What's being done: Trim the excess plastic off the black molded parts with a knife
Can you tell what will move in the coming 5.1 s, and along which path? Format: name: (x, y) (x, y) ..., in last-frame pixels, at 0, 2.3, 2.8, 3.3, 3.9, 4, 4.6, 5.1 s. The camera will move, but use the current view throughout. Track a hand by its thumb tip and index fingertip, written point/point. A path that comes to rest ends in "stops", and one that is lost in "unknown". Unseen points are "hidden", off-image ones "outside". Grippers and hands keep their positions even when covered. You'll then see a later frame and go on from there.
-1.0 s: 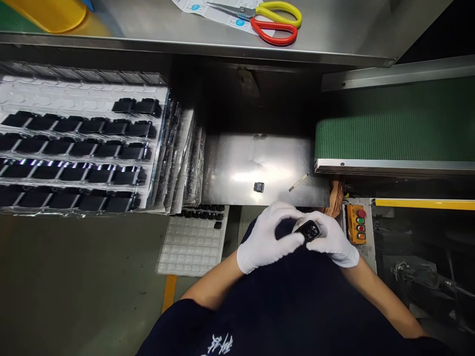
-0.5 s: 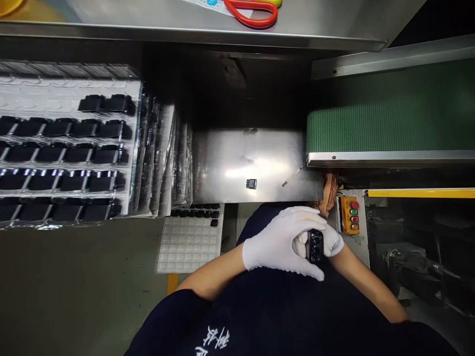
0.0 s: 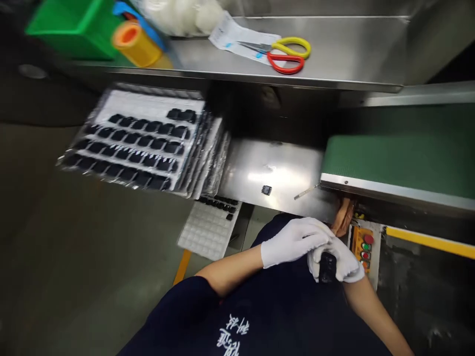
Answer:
black molded plastic housing: (327, 266) hidden hidden hidden hidden hidden (263, 236) (260, 234)
small black plastic insert: (266, 190) (266, 190) (266, 190) (271, 195) (271, 207) (272, 209) (271, 224) (266, 221)
right hand: (343, 284)/(314, 268) (246, 216)/(242, 208) (293, 223)/(291, 222) (297, 227)/(297, 226) (268, 212)/(271, 210) (264, 216)/(267, 215) (263, 239)/(271, 243) (248, 259)/(267, 248)

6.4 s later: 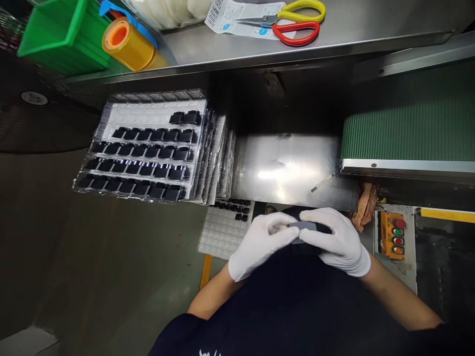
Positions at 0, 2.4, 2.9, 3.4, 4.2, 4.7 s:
black molded plastic housing: hidden outside outside outside (282, 213) (272, 232)

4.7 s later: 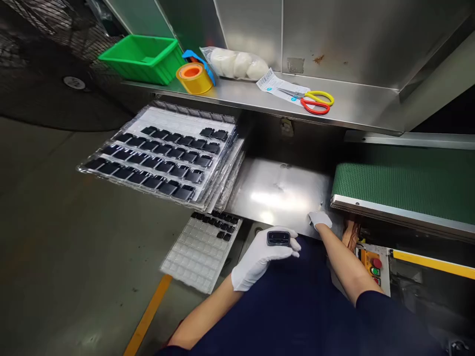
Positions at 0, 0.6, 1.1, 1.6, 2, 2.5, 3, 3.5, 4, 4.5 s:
slim trimming knife: (316, 215) (318, 217) (315, 251) (313, 251) (314, 248) (314, 248) (320, 241) (322, 244) (326, 249) (321, 251)
black molded plastic housing: (278, 238) (282, 244) (304, 270) (306, 269) (306, 265) (306, 263) (306, 257) (313, 266) (318, 267) (317, 271)
left hand: (296, 252)/(296, 236) (297, 260)/(303, 247) (324, 301)/(327, 284) (326, 301)/(331, 281) (327, 295)/(329, 280) (325, 291)/(329, 277) (325, 285)/(329, 274) (333, 302)/(338, 287) (337, 294)/(340, 286) (339, 310)/(340, 291)

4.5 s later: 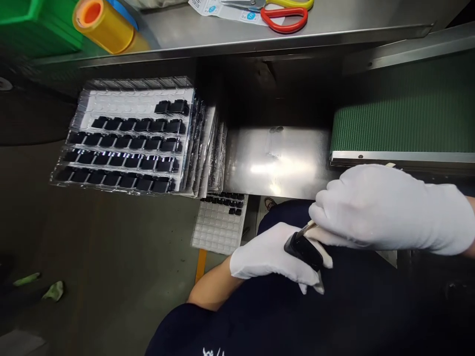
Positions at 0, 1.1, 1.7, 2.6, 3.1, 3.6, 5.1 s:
slim trimming knife: (310, 226) (314, 235) (316, 239) (318, 240) (317, 239) (321, 237) (316, 237)
black molded plastic housing: (304, 250) (308, 257) (310, 262) (309, 262) stops
left hand: (327, 296)/(333, 268) (336, 305)/(335, 278) (334, 305)/(337, 282) (328, 303)/(336, 278) (328, 305)/(335, 277) (327, 302)/(333, 274) (330, 307)/(337, 273)
right hand: (314, 222)/(341, 223) (325, 226)/(347, 234) (327, 229)/(348, 235) (323, 235)/(353, 238) (327, 231)/(351, 238) (327, 233)/(359, 236) (324, 226)/(348, 233)

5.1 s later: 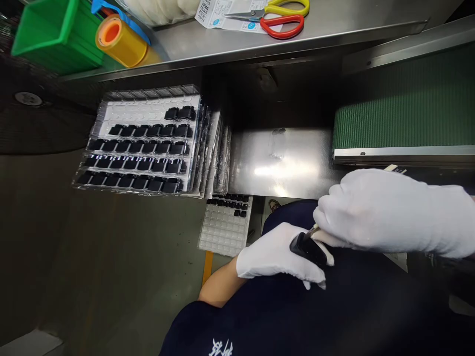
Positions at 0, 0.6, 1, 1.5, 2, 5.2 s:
slim trimming knife: (315, 228) (316, 228) (314, 230) (319, 228) (311, 191) (328, 167)
black molded plastic housing: (308, 249) (306, 249) (307, 249) (305, 250) (295, 244) hidden
left hand: (329, 293)/(337, 264) (327, 292)/(332, 265) (328, 293)/(337, 262) (325, 290)/(331, 264) (319, 269)/(325, 248) (330, 204)/(335, 192)
right hand: (323, 217)/(347, 223) (324, 221)/(346, 225) (325, 219)/(345, 226) (319, 231)/(351, 230) (308, 194)/(309, 194) unknown

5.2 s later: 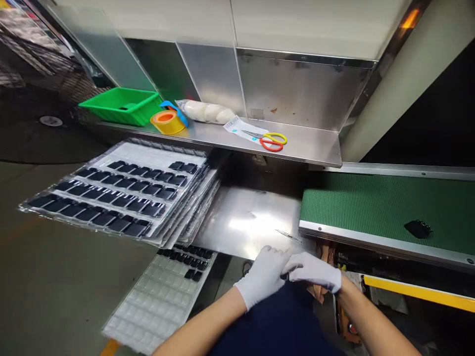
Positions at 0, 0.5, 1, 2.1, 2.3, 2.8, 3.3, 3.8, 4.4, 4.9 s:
slim trimming knife: (289, 236) (277, 233) hidden (269, 269) (270, 271) (270, 280) (274, 282) (274, 283) (273, 287) (271, 289)
black molded plastic housing: (286, 275) (235, 262) (218, 270) (244, 300) (243, 303) (245, 310) (247, 312) (247, 314) (246, 319) (242, 320)
left hand: (287, 274)/(293, 261) (243, 274)/(250, 256) (227, 285)/(238, 274) (255, 323)/(259, 309) (255, 326)/(259, 314) (258, 336)/(258, 327) (260, 339)/(261, 328) (260, 343)/(262, 331) (259, 350)/(261, 332) (257, 351)/(259, 338)

